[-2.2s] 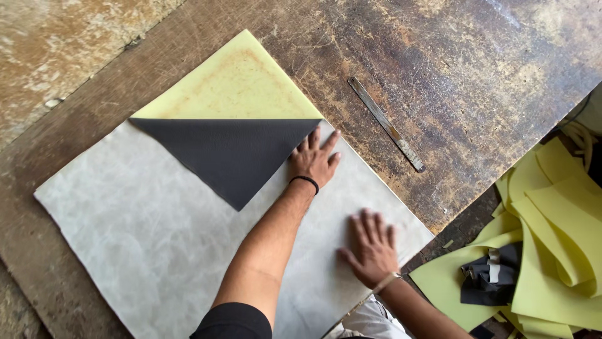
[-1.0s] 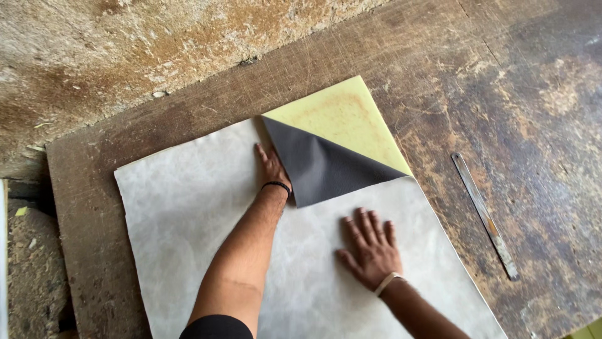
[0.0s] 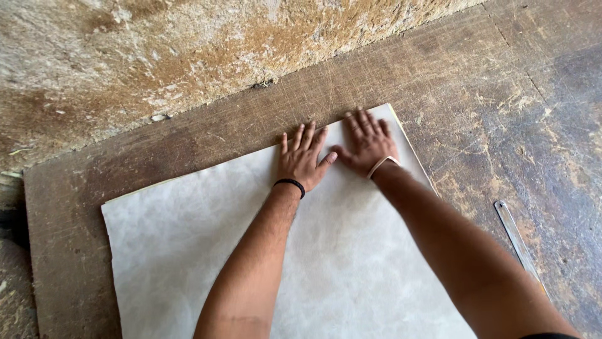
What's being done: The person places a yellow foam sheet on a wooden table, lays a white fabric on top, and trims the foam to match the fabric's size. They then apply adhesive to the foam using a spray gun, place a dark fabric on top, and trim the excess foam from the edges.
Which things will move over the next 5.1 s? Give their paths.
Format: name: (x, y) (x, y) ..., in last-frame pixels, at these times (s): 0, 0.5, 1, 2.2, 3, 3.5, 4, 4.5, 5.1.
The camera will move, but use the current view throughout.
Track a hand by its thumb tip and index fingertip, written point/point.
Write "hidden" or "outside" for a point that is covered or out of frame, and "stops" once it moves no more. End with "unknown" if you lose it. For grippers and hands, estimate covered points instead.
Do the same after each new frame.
white mottled fabric with dark backing: (287, 259) (292, 281) stops
left hand: (335, 153)/(324, 126) (336, 153)/(325, 124) (336, 147)/(323, 119) outside outside (207, 294)/(180, 268) (173, 203)/(151, 182) (173, 204)/(148, 185) (379, 247)/(365, 211)
right hand: (334, 146)/(348, 112) (344, 148)/(361, 114) (353, 139)/(378, 107) outside outside (217, 309)/(226, 257) (179, 218)/(190, 178) (272, 229)/(288, 192) (464, 312)/(466, 289)

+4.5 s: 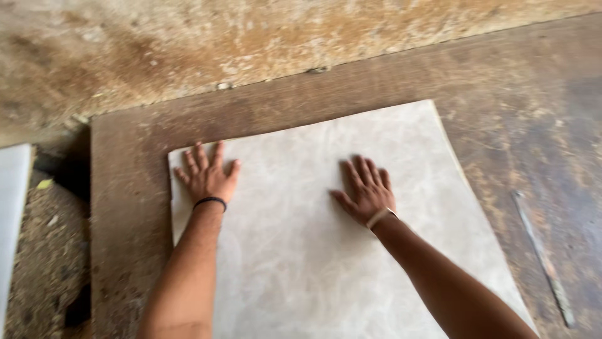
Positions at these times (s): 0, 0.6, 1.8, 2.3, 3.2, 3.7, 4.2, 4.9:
steel ruler blade: (543, 258) (543, 258) (458, 145) (450, 122) (460, 172) (460, 189) (470, 219) (513, 207)
long curled yellow foam strip: hidden hidden hidden hidden (438, 158) (438, 158) (445, 167) (548, 157)
left hand: (239, 160)/(216, 140) (428, 218)/(418, 185) (424, 132)/(415, 111) (424, 131)/(416, 109) (428, 132)/(421, 110) (427, 133)/(420, 111) unknown
right hand: (335, 191)/(350, 160) (496, 283)/(500, 264) (466, 183)/(464, 171) (454, 162)/(453, 150) (473, 217)/(468, 202) (477, 235)/(471, 220) (489, 272)/(485, 256) (516, 247)/(512, 239)

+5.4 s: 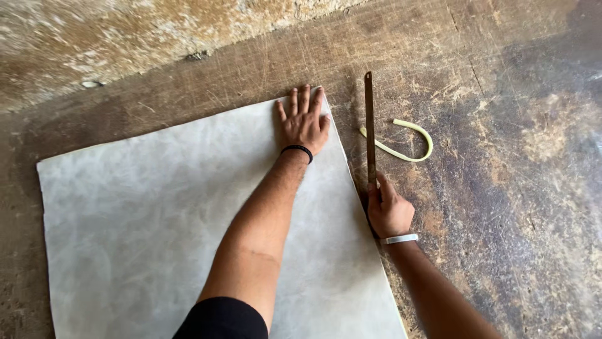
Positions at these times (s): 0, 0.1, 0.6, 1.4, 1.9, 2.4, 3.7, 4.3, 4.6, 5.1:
steel ruler blade: (371, 137) (367, 139) (356, 120) (105, 131) (106, 130) (113, 130) (232, 111) (251, 134) (260, 134) (261, 129)
short yellow foam strip: hidden hidden hidden (140, 125) (140, 125) (140, 125) (140, 125) (135, 99) (193, 90) (280, 128)
left hand: (326, 117)/(318, 89) (322, 131)/(314, 101) (139, 196)/(112, 176) (89, 160)/(56, 150) (87, 158)/(54, 149) (88, 159)/(54, 150) (88, 159)/(50, 150) (112, 139)/(102, 119) (189, 137)/(174, 109) (278, 184)/(270, 160)
right hand: (370, 186)/(376, 173) (370, 185)/(375, 171) (359, 166)/(364, 160) (132, 117)/(134, 116) (128, 117)/(136, 117) (135, 118)/(144, 119) (268, 142)/(271, 139) (283, 174)/(288, 160) (289, 176)/(294, 162) (330, 163)/(340, 143)

